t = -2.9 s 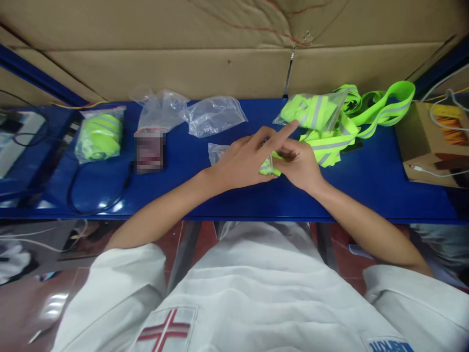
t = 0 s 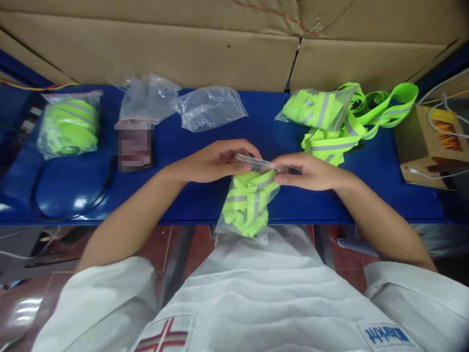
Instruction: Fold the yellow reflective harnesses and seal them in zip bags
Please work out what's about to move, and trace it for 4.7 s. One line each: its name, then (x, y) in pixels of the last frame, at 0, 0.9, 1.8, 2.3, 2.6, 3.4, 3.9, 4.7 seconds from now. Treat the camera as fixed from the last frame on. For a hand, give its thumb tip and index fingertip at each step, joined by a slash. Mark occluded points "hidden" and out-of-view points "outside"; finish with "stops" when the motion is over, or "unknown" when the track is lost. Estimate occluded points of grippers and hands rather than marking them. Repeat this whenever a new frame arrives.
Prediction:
zip bag with yellow harness: (248, 198) (248, 188) (255, 176) (258, 180) (257, 182) (262, 191) stops
left hand: (256, 171)/(255, 165) (252, 154)/(244, 153) (250, 149)/(257, 149) (256, 149)/(266, 148) (258, 152)/(265, 150) (265, 156)/(273, 159) (263, 151)/(272, 156) (259, 152)/(257, 154)
right hand: (276, 182)/(268, 177) (274, 172)/(275, 162) (290, 147)/(290, 152) (286, 155)/(288, 155) (282, 156)/(286, 157) (274, 160)/(282, 163) (271, 164)/(279, 163) (276, 154)/(280, 158)

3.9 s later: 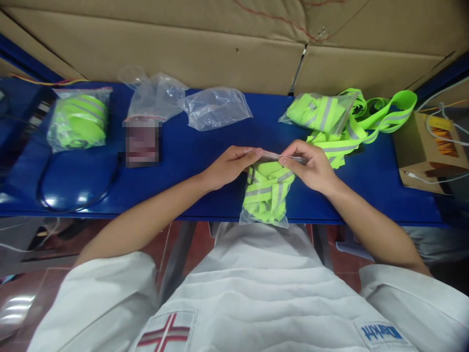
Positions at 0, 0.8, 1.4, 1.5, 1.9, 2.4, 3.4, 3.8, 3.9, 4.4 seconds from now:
zip bag with yellow harness: (267, 190) (265, 188) (262, 191) (262, 191) (261, 190) (261, 190) (261, 192) (260, 195) (261, 195) (256, 199)
left hand: (268, 151)/(275, 156) (263, 151)/(261, 154) (264, 156)/(262, 157) (264, 156)/(261, 158) (264, 156)/(259, 158) (264, 156)/(259, 158) (265, 157)/(260, 158) (265, 163)/(257, 163) (267, 165)/(261, 164) (266, 170)/(262, 169)
right hand: (275, 163)/(282, 163) (280, 154)/(283, 158) (263, 88)/(269, 105) (264, 88)/(269, 104) (271, 71)/(266, 85) (265, 73)/(261, 85) (266, 82)/(263, 92) (264, 83)/(261, 94) (264, 84)/(261, 94) (267, 81)/(263, 94)

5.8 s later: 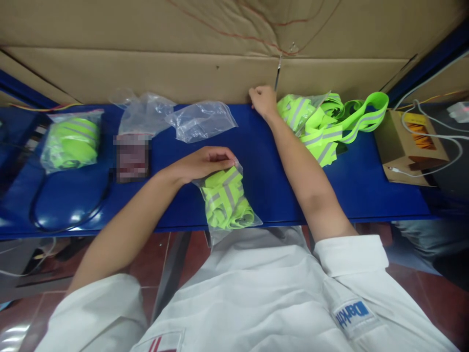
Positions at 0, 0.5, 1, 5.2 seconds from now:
zip bag with yellow harness: (227, 199) (229, 200) (231, 190) (98, 94)
zip bag with yellow harness: (298, 111) (298, 111) (298, 111) (251, 94)
left hand: (242, 165)/(237, 166) (242, 164)/(239, 166) (234, 151)/(231, 158) (161, 68)/(153, 75)
right hand: (252, 88)/(252, 102) (253, 90)/(255, 102) (254, 91)/(252, 103) (251, 63)/(256, 77)

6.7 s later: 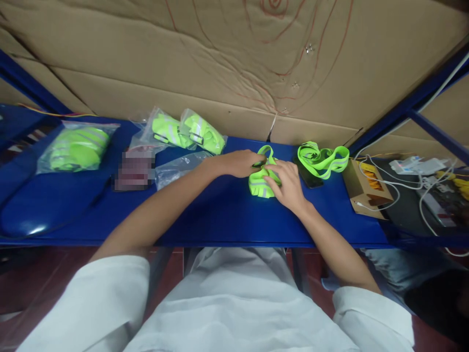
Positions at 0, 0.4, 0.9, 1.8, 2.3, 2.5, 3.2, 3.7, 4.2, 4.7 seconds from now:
yellow reflective harness: (264, 178) (261, 172) (263, 163) (229, 148) (220, 147) (232, 129) (229, 149) (234, 161) (241, 164) (241, 160)
left hand: (259, 171)/(263, 169) (252, 163)/(258, 166) (255, 152)/(261, 149) (223, 91)/(211, 38) unknown
right hand: (265, 178)/(263, 168) (265, 176)/(277, 150) (273, 169)/(283, 149) (262, 180)/(265, 177) (248, 183)/(247, 173) (272, 170)/(268, 156) (264, 170)/(258, 166) (262, 170)/(258, 158) (261, 171)/(259, 159) (260, 160)/(269, 152)

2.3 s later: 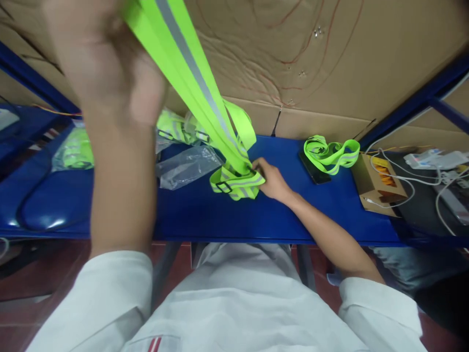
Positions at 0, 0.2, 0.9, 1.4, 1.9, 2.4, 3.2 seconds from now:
yellow reflective harness: (224, 142) (235, 123) (232, 144) (238, 156) (245, 159) (245, 155) (219, 139)
right hand: (252, 178)/(251, 168) (277, 164)/(273, 150) (269, 165)/(262, 160) (266, 165)/(263, 153) (266, 166)/(264, 153) (265, 154)/(274, 146) (264, 171)/(255, 166)

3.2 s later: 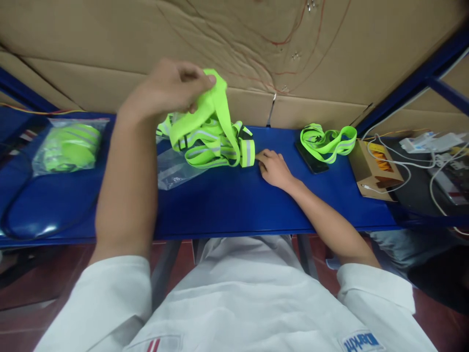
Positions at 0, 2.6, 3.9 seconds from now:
yellow reflective harness: (211, 132) (236, 125) (239, 167)
left hand: (216, 83)/(213, 90) (225, 98)/(230, 66) (251, 156)/(260, 147)
right hand: (260, 164)/(251, 159) (265, 158)/(275, 134) (256, 155)/(258, 141)

